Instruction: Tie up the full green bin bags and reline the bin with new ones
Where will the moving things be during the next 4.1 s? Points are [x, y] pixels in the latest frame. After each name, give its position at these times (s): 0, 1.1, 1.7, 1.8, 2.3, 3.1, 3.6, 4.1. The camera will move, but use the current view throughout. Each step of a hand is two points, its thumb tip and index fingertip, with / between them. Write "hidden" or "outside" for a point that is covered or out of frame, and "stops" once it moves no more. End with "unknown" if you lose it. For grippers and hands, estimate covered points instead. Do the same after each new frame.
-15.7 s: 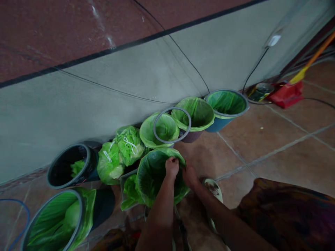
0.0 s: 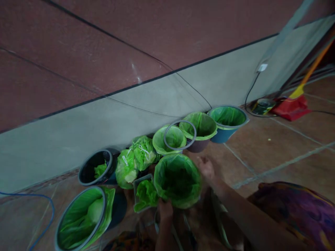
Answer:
grey plastic bin ring: [180, 135] [177, 173] [179, 176] [179, 176] [179, 177] [181, 182] stops
left hand: [168, 200]/[168, 198] [154, 181]/[154, 177] [157, 187]/[155, 181] stops

